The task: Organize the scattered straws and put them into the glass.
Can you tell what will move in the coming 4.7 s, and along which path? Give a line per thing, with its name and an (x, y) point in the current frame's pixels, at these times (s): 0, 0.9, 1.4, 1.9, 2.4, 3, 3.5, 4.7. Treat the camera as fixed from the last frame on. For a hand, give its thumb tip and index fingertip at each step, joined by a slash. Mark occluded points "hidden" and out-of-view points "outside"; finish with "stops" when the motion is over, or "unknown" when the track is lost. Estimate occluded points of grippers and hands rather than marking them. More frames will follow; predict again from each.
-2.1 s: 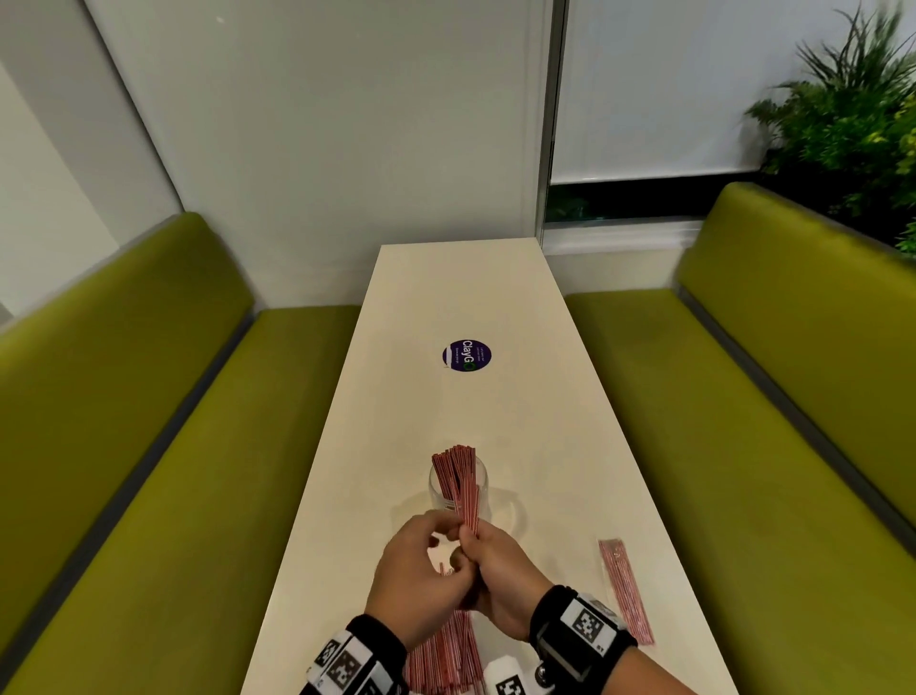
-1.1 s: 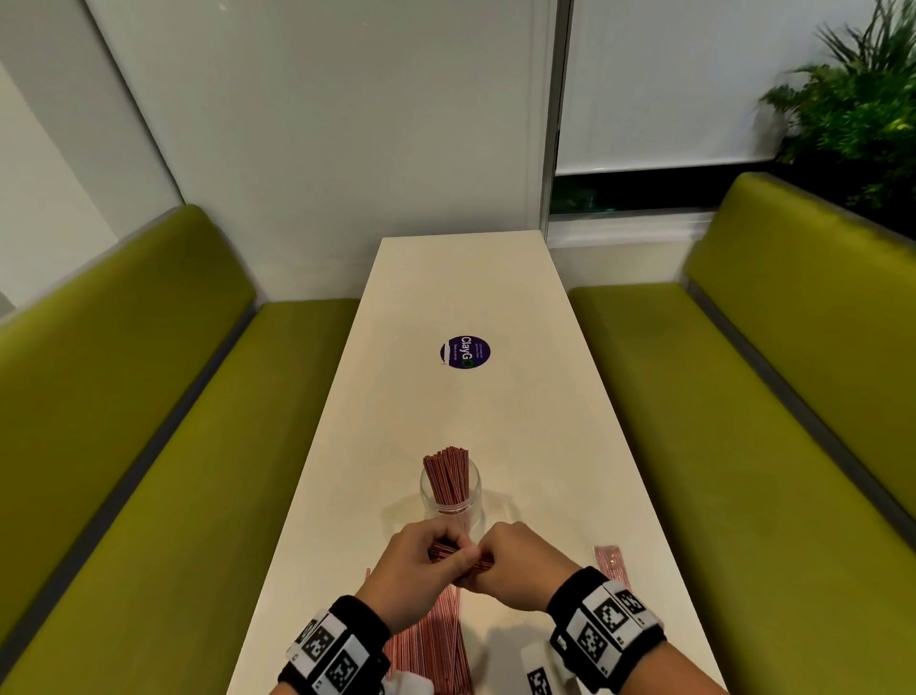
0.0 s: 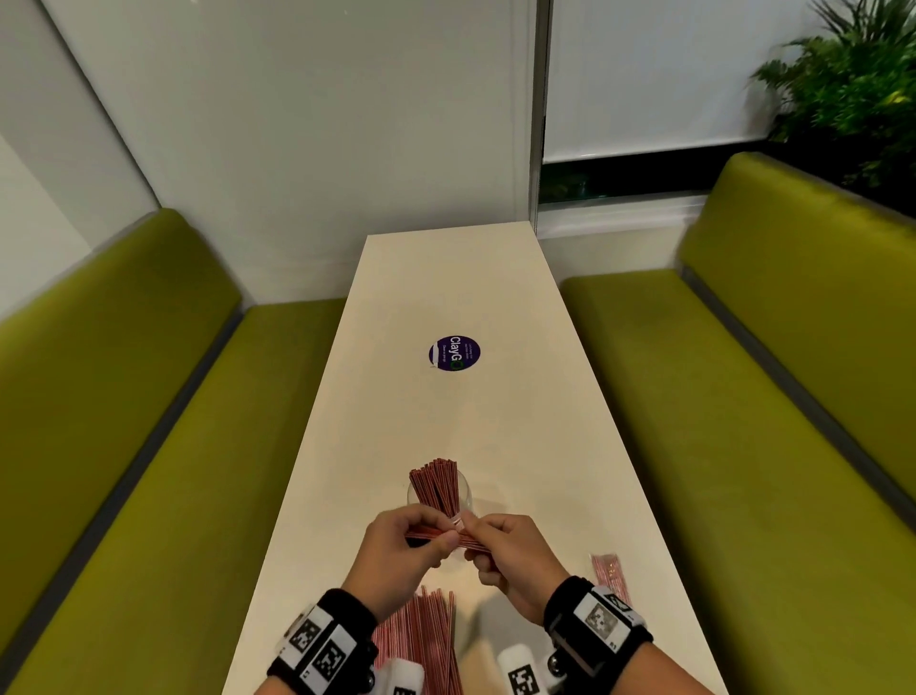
bunch of red striped straws: (449, 537) (444, 489) hidden hidden hidden hidden hidden hidden
bunch of red striped straws: hidden hidden hidden hidden hidden (433, 640) (408, 654) (415, 592)
left hand: (456, 540)/(454, 538) (447, 504)/(447, 471) (446, 478)/(446, 444) (372, 525)/(379, 528) (352, 635)/(360, 647) (365, 646)/(372, 665) (401, 613)/(423, 632) (400, 575)/(401, 570)
right hand: (461, 514)/(456, 542) (498, 530)/(489, 541) (493, 553)/(489, 566) (460, 644)/(474, 641) (433, 637)/(434, 640) (434, 642)/(442, 655) (398, 650)/(396, 665) (438, 596)/(428, 615)

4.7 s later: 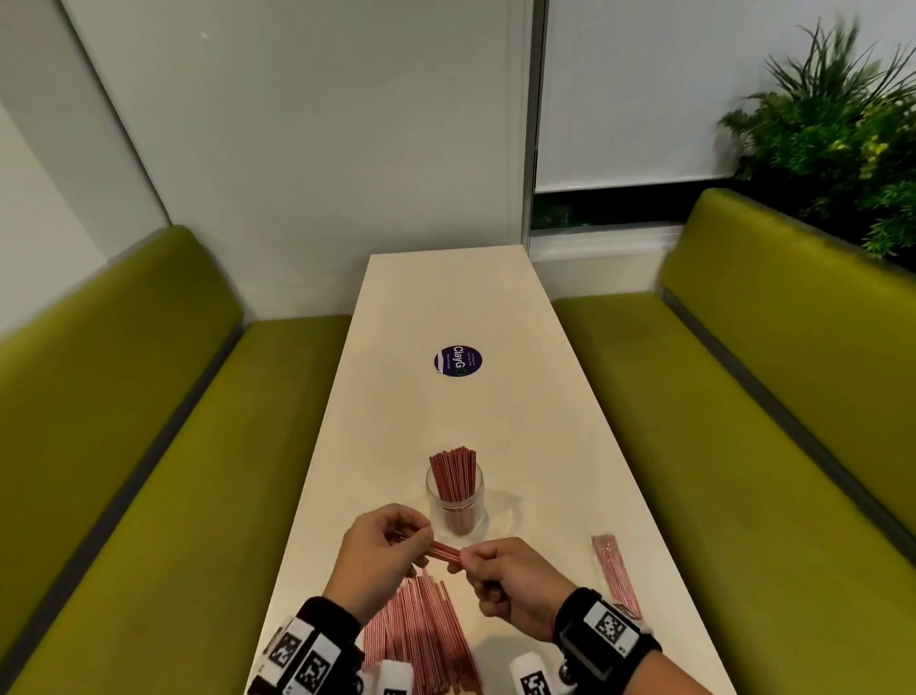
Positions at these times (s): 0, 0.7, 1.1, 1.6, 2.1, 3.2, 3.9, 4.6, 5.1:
bunch of red striped straws: (442, 552) (463, 527) (449, 500) (456, 490) (446, 470) hidden hidden hidden hidden
left hand: (430, 536)/(430, 532) (467, 515)/(444, 519) (450, 496)/(436, 497) (449, 486)/(450, 483) (427, 436)/(429, 438) (448, 488)/(439, 444) (423, 625)/(419, 588) (415, 636)/(410, 588) (415, 603)/(421, 621)
right hand: (462, 556)/(453, 572) (485, 494)/(476, 520) (482, 497)/(468, 499) (487, 494)/(472, 492) (509, 501)/(505, 501) (512, 542)/(504, 541) (441, 621)/(462, 609) (441, 614)/(449, 616) (442, 610)/(451, 620)

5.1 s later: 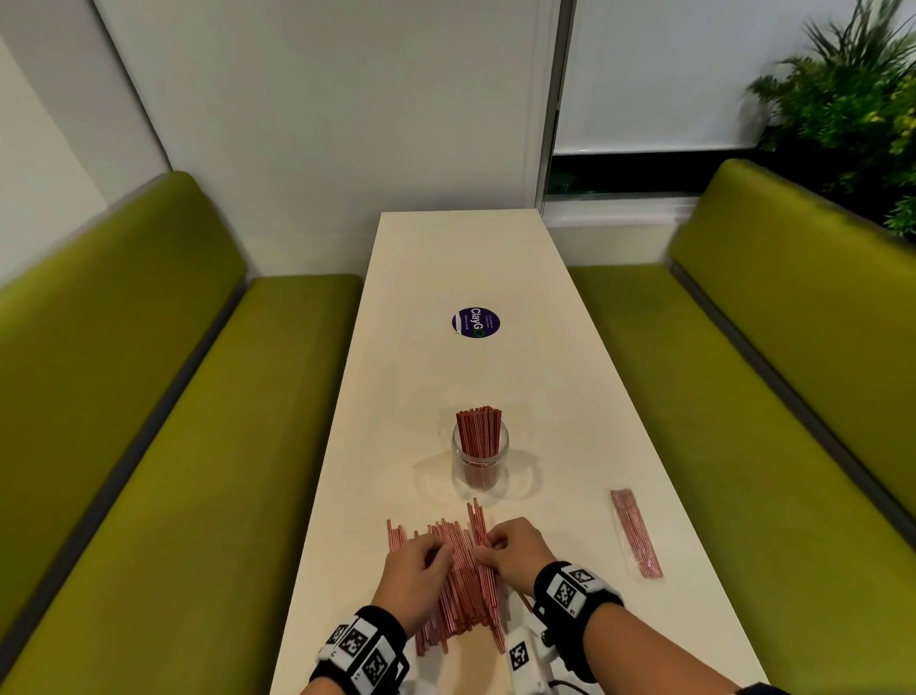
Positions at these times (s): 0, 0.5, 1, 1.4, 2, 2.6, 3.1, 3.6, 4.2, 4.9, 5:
bunch of red striped straws: (482, 552) (465, 562) (472, 545) (462, 517) (468, 507) (462, 532) (414, 540) (406, 549) (451, 510) (490, 456) (488, 454)
left hand: (450, 545)/(456, 561) (468, 546)/(450, 540) (464, 534)/(472, 537) (447, 504)/(456, 506) (438, 477)/(441, 469) (469, 541)/(469, 551) (414, 544)/(430, 563) (409, 555)/(426, 572) (447, 519)/(465, 531) (443, 458)/(476, 466) (446, 454)/(480, 468)
right hand: (472, 552)/(481, 562) (468, 569)/(470, 573) (468, 545)/(479, 559) (481, 511)/(470, 536) (477, 515)/(472, 516) (471, 534)/(476, 538) (473, 568)/(491, 566) (469, 556)/(477, 571) (456, 504)/(459, 507) (463, 425)/(462, 459) (465, 429)/(467, 465)

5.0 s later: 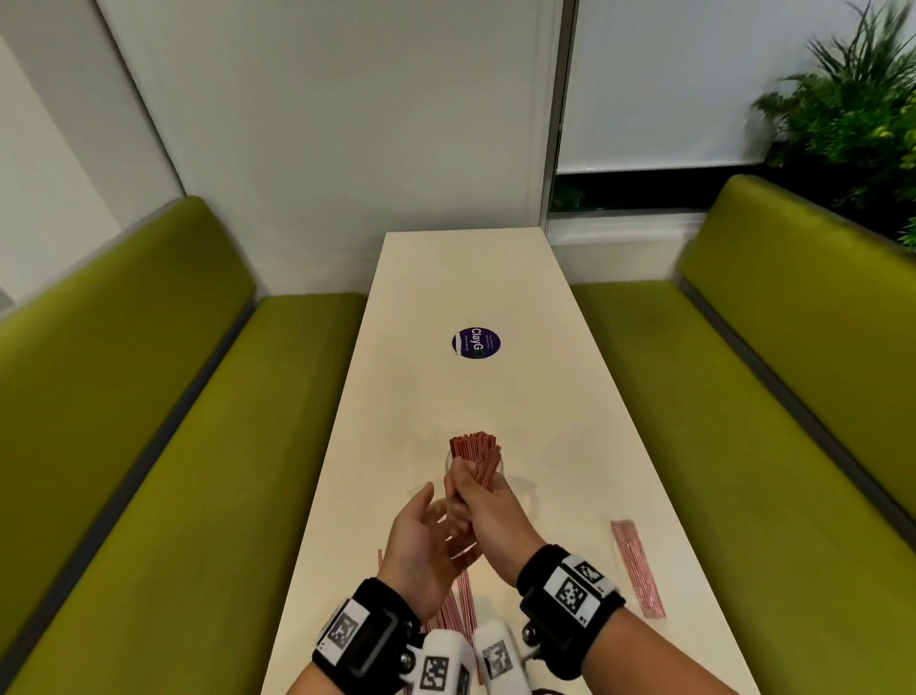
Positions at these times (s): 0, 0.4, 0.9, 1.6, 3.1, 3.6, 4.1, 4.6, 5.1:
bunch of red striped straws: hidden hidden hidden hidden (445, 585) (447, 589) (436, 568) (403, 564) (424, 547)
left hand: (433, 485)/(468, 499) (478, 474)/(498, 477) (474, 472)/(479, 480) (480, 462)/(480, 461) (428, 627)/(431, 585) (427, 615)/(431, 571) (412, 564)/(423, 565) (398, 528)/(427, 536) (423, 533)/(438, 536)
right hand: (450, 460)/(451, 498) (457, 514)/(453, 517) (481, 518)/(476, 516) (524, 548)/(527, 543) (438, 595)/(451, 576) (449, 588)/(454, 588) (428, 570)/(432, 572) (400, 562)/(393, 554) (433, 535)/(422, 563)

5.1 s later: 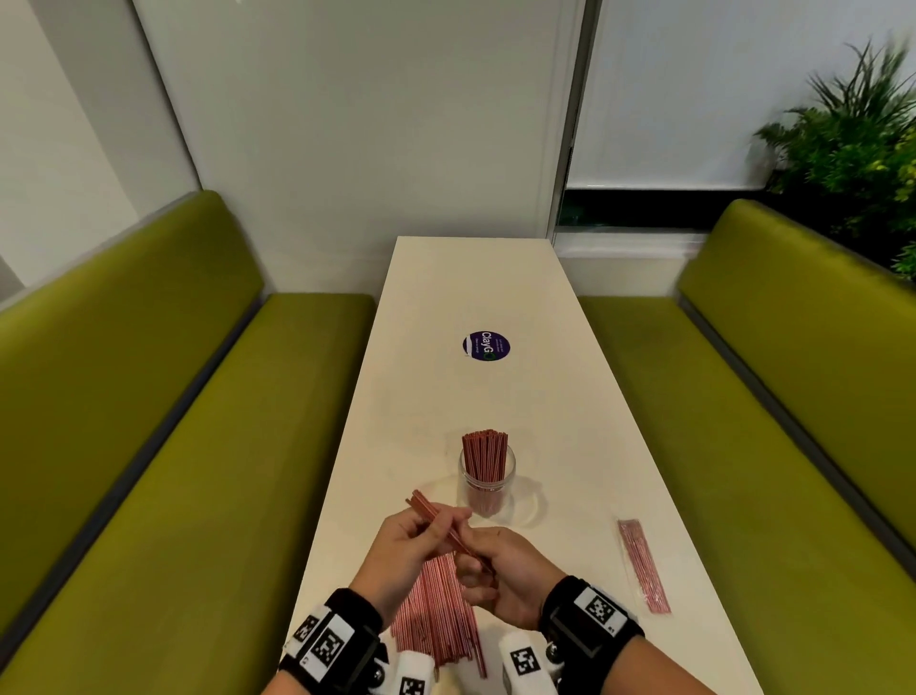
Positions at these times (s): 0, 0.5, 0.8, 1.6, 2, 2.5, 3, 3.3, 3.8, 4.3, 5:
bunch of red striped straws: (448, 530) (458, 542) (466, 542) (505, 466) (505, 447) hidden hidden hidden hidden hidden hidden
bunch of red striped straws: hidden hidden hidden hidden hidden hidden hidden hidden (453, 583) (461, 579) (432, 579)
left hand: (447, 516)/(461, 521) (460, 513)/(460, 532) (483, 533)/(479, 542) (474, 477)/(491, 483) (471, 478)/(477, 471) (475, 483)/(479, 469) (437, 510)/(444, 511) (421, 572)/(422, 561) (431, 606)/(436, 577) (430, 582)/(428, 570) (432, 548)/(451, 565)
right hand: (456, 519)/(446, 545) (453, 535)/(462, 571) (480, 542)/(483, 565) (510, 448)/(507, 470) (499, 441)/(501, 456) (494, 451)/(500, 435) (491, 518)/(506, 526) (449, 589)/(472, 588) (457, 585)/(466, 578) (461, 579)/(468, 589) (431, 579)/(432, 594)

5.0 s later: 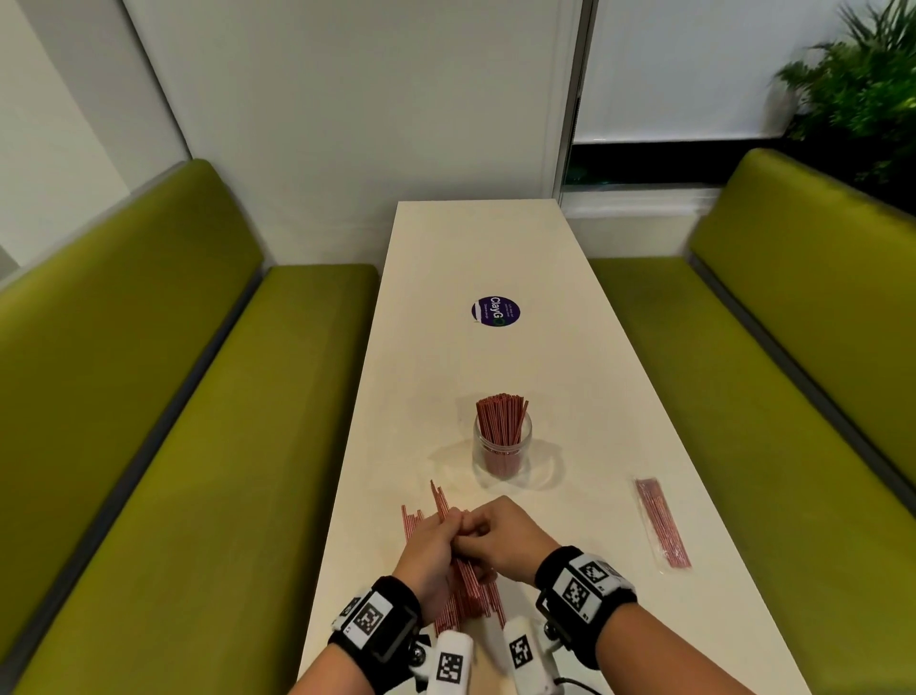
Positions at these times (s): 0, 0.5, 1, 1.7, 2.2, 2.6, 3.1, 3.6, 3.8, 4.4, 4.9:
bunch of red striped straws: (455, 542) (408, 551) (438, 548) (466, 489) (503, 461) (506, 467) (521, 474) (518, 464) (514, 456) (517, 424) (513, 418)
left hand: (453, 511)/(473, 528) (407, 520)/(429, 531) (441, 522)/(469, 540) (464, 467)/(485, 476) (509, 443)/(529, 442) (513, 457)/(515, 455) (519, 444)/(524, 455) (513, 453)/(510, 462) (522, 445)/(521, 454) (503, 422)/(510, 426) (502, 446)/(481, 421)
right hand: (454, 542)/(456, 556) (474, 570)/(479, 578) (469, 532)/(481, 545) (479, 496)/(476, 505) (512, 460)/(492, 474) (521, 480)/(511, 485) (528, 485)/(521, 494) (537, 447)/(533, 457) (532, 426)/(532, 451) (518, 404)/(519, 423) (506, 396)/(515, 415)

